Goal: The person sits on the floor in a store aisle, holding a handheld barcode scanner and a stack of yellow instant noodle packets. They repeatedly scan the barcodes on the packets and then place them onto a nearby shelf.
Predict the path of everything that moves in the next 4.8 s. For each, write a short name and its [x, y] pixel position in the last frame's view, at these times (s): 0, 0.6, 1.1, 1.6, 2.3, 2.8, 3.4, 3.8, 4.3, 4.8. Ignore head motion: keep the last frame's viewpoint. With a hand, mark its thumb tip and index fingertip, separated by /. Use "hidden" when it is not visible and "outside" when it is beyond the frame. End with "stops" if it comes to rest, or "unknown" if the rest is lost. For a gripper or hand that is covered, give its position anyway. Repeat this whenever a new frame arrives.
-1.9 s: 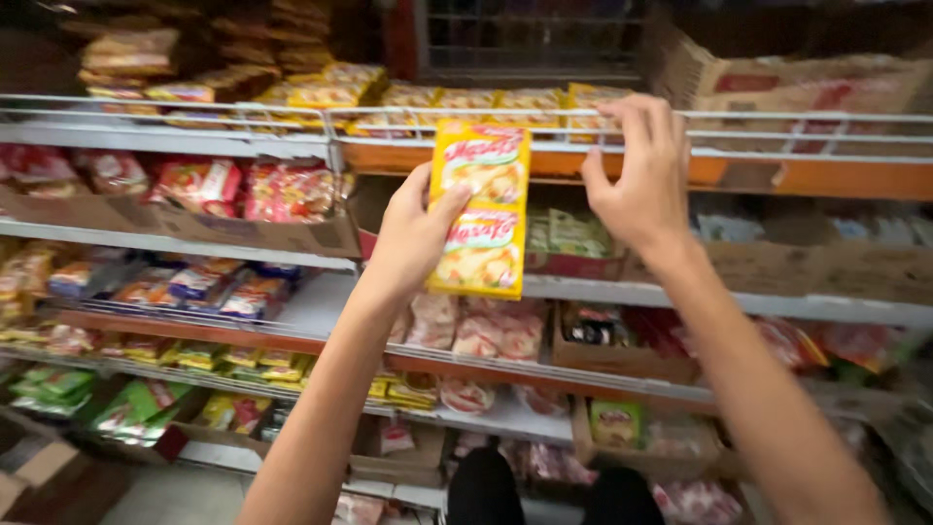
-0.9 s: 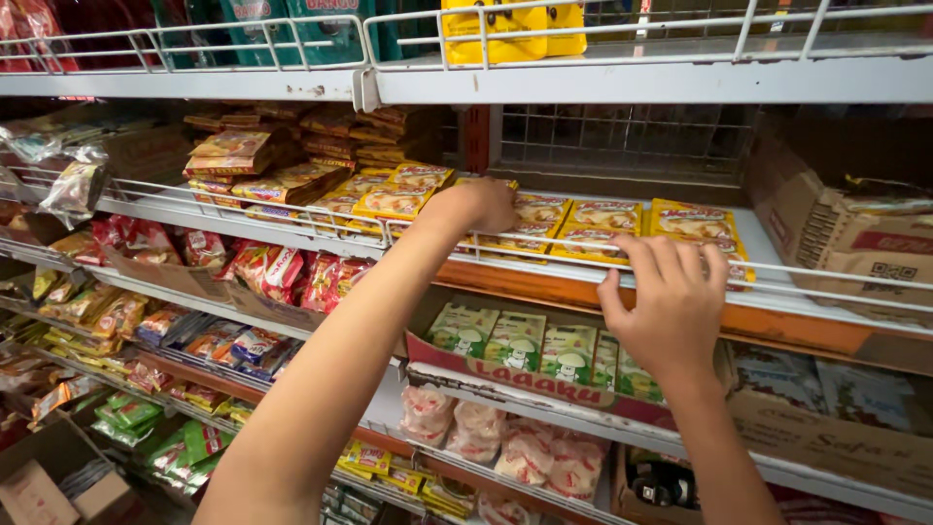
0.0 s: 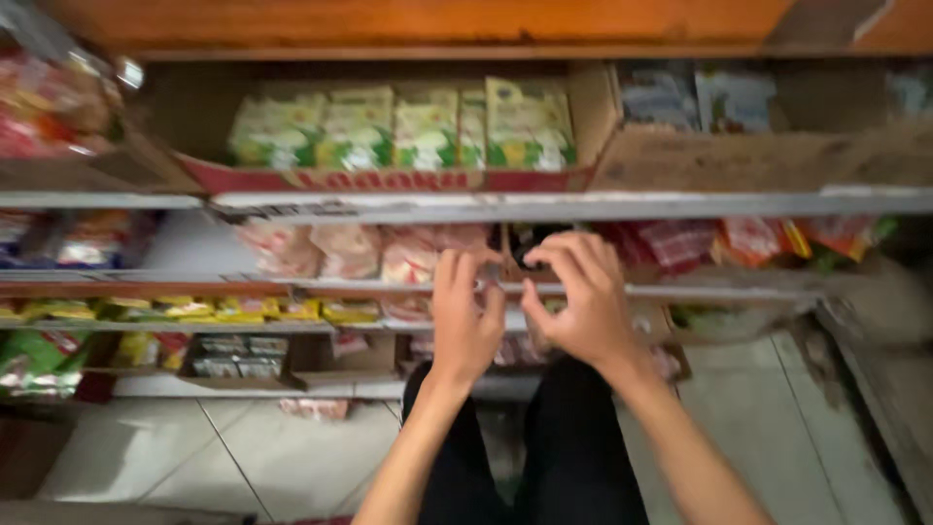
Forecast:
black handheld barcode scanner: [534, 245] [557, 318] [430, 492] outside outside outside [431, 449] [535, 457] [507, 433] [513, 426]
yellow Masako sachet strip: hidden hidden hidden hidden hidden outside [346, 516] outside outside outside
left hand: [499, 280]/[497, 246] [490, 400]/[482, 358] [399, 491]/[391, 453] outside outside outside outside outside [461, 513]/[434, 469] outside/[453, 500]
right hand: [528, 281]/[532, 253] [561, 353]/[572, 337] outside/[468, 501] outside outside outside [402, 489]/[397, 466] [518, 500]/[515, 486] [498, 472]/[497, 456] [499, 467]/[500, 458]

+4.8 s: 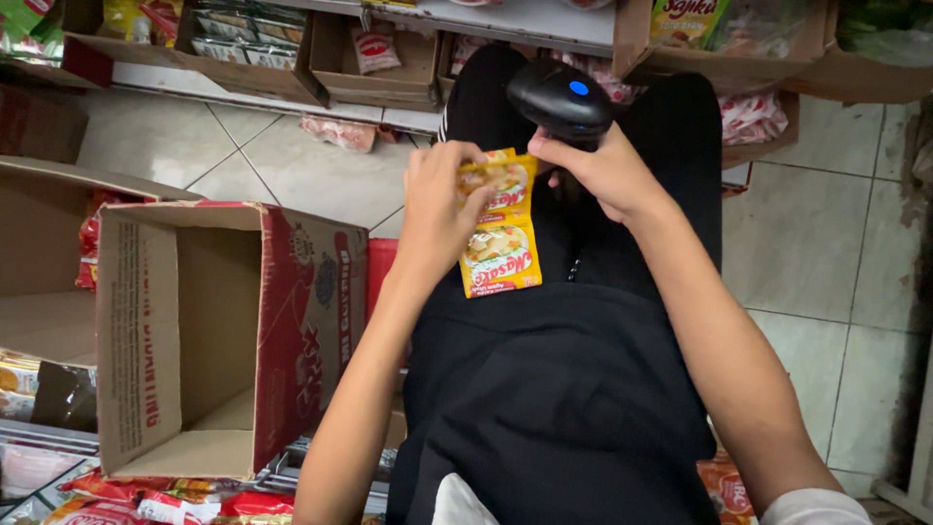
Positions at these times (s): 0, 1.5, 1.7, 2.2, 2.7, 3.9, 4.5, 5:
black handheld barcode scanner: [561, 104] [569, 113] [566, 133] [561, 148] [561, 139] [599, 137] [601, 204] [577, 216]
yellow Masako sachet strip: [497, 223] [492, 191] [501, 186] [492, 206] [492, 220] [495, 188] [497, 186] [504, 173]
left hand: [492, 197]/[478, 162] [485, 164]/[458, 126] [446, 117]/[443, 98] [505, 239]/[496, 165] [483, 243]/[493, 211] [484, 168]/[448, 109] [490, 167]/[459, 97] [500, 159]/[444, 76]
right hand: [535, 146]/[537, 142] [539, 156]/[522, 141] [539, 171]/[525, 154] [542, 186]/[544, 184] [540, 182]/[541, 174] [623, 156]/[590, 164] [597, 239]/[623, 196] [597, 236]/[563, 186]

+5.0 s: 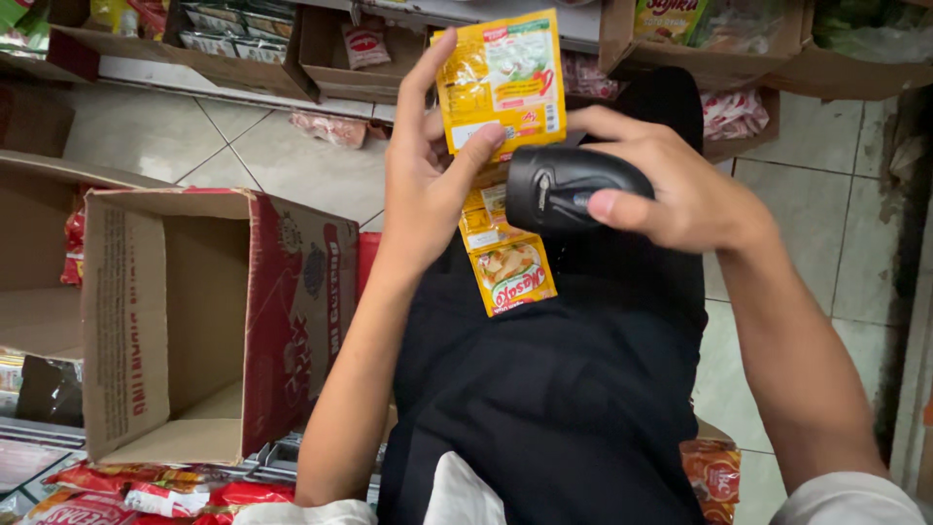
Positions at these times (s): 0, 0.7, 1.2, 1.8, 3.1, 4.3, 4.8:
black handheld barcode scanner: [577, 190] [564, 177] [609, 183] [565, 154] [595, 209] [579, 212] [593, 209]
yellow Masako sachet strip: [500, 149] [489, 176] [491, 172] [491, 166] [498, 167] [503, 194] [501, 191]
left hand: [496, 134]/[436, 46] [491, 146]/[438, 78] [490, 149]/[439, 72] [478, 142]/[397, 71] [499, 134]/[455, 63] [501, 175]/[451, 72] [500, 169]/[445, 66]
right hand: [599, 208]/[562, 160] [570, 208]/[584, 168] [609, 216]/[636, 179] [593, 165]/[567, 158] [589, 259]/[618, 192] [578, 252]/[602, 205] [589, 252]/[620, 195]

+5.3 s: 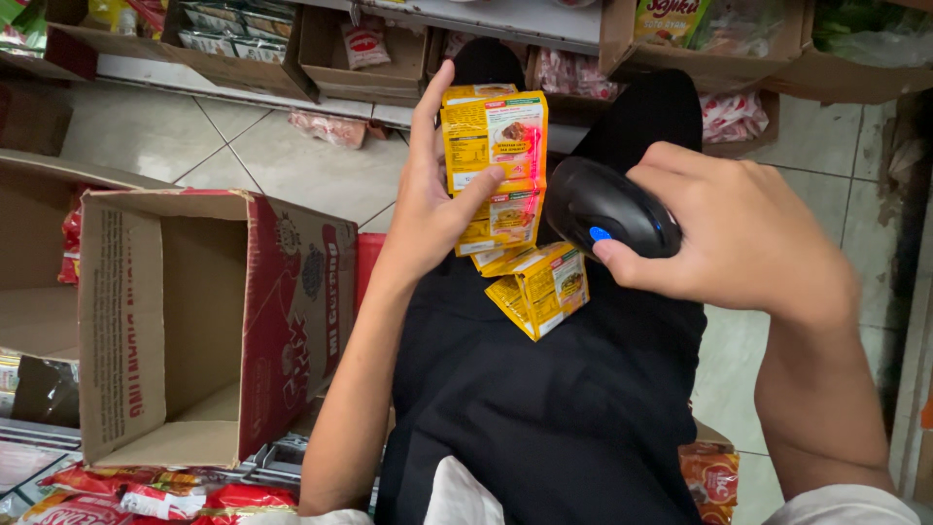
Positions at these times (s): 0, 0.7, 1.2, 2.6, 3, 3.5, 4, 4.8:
black handheld barcode scanner: [609, 210] [602, 225] [589, 116] [563, 217] [585, 119] [572, 220] [612, 220] [553, 166]
yellow Masako sachet strip: [503, 194] [503, 193] [505, 196] [503, 175] [499, 189] [496, 184] [497, 186] [497, 199]
left hand: [503, 172]/[445, 71] [510, 192]/[446, 61] [507, 194]/[440, 76] [494, 198]/[435, 58] [503, 187]/[436, 80] [493, 193]/[442, 76] stops
right hand: [607, 253]/[637, 202] [609, 268]/[604, 211] [632, 93]/[570, 144] [580, 235]/[545, 195] [618, 105]/[567, 129] [573, 263]/[593, 216] [606, 264]/[623, 211] [548, 201]/[565, 161]

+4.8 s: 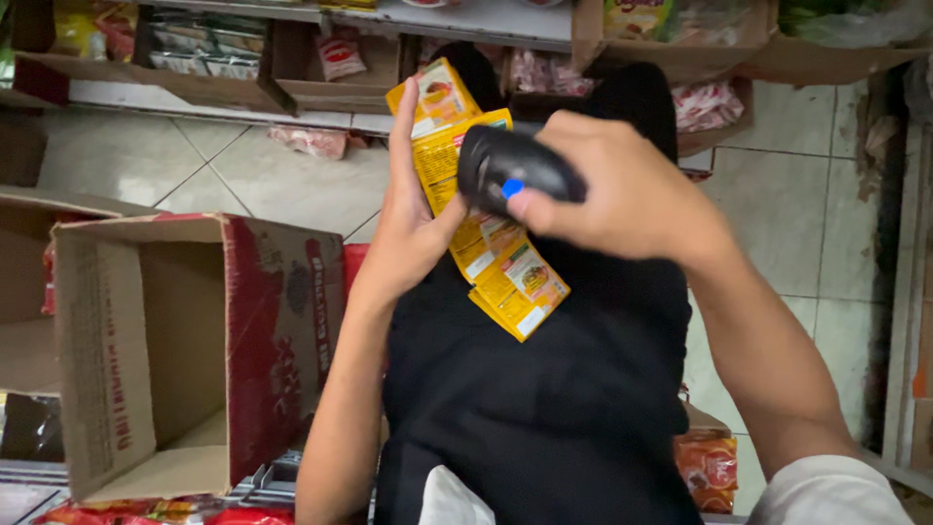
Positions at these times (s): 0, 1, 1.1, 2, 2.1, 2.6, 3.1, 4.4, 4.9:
black handheld barcode scanner: [519, 172] [583, 212] [579, 212] [581, 217] [580, 218] [569, 108] [561, 143] [536, 215] [548, 130]
yellow Masako sachet strip: [469, 207] [486, 207] [486, 208] [478, 195] [479, 197] [483, 194] [450, 186] [454, 176] [462, 187]
left hand: [468, 201]/[407, 88] [485, 205]/[426, 75] [485, 206]/[428, 76] [465, 195]/[420, 56] [469, 193]/[420, 48] [479, 212]/[378, 78] [462, 189]/[373, 73] [467, 199]/[389, 81] [473, 214]/[380, 100]
right hand: [516, 208]/[532, 166] [576, 261]/[612, 200] [572, 259]/[604, 200] [586, 269]/[608, 206] [587, 275]/[597, 215] [630, 60]/[518, 93] [580, 159]/[564, 158] [557, 217]/[521, 201] [584, 101]/[520, 142]

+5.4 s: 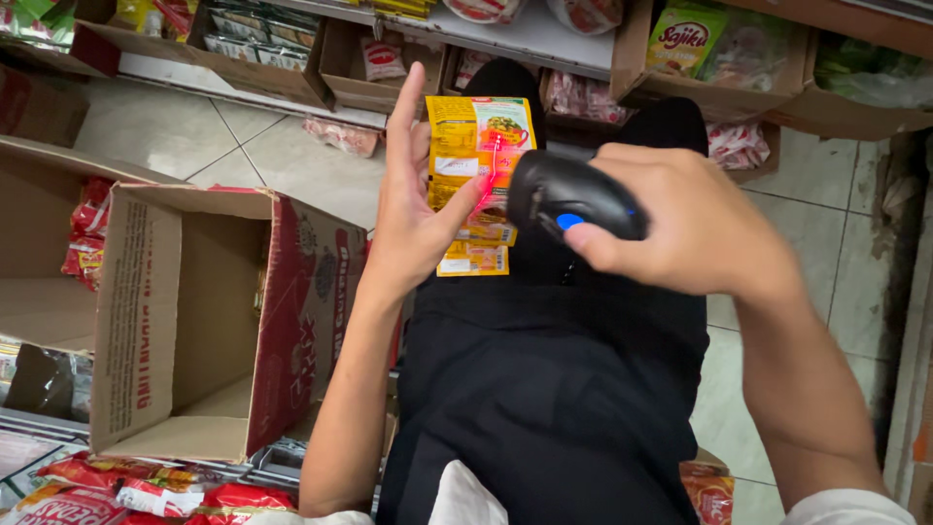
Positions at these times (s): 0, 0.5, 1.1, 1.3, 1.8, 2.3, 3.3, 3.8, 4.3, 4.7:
black handheld barcode scanner: [576, 200] [606, 185] [606, 144] [589, 163] [615, 210] [576, 234] [567, 194] [597, 205] [569, 160] [572, 156]
yellow Masako sachet strip: [478, 175] [479, 174] [493, 181] [483, 177] [488, 168] [490, 143] [471, 147] [471, 160] [471, 169] [468, 156]
left hand: [486, 179]/[413, 75] [491, 182]/[413, 69] [500, 204]/[430, 70] [494, 197]/[425, 68] [500, 197]/[436, 67] [501, 204]/[436, 69] [466, 178]/[404, 75] [459, 172]/[406, 79] [491, 203]/[415, 70] [472, 192]/[415, 70]
right hand: [577, 242]/[596, 202] [611, 215]/[610, 184] [649, 124]/[570, 146] [608, 180]/[592, 176] [614, 256]/[633, 210] [594, 253]/[558, 214] [581, 235]/[589, 197] [596, 251]/[615, 203] [608, 150]/[544, 163] [592, 174]/[576, 169]

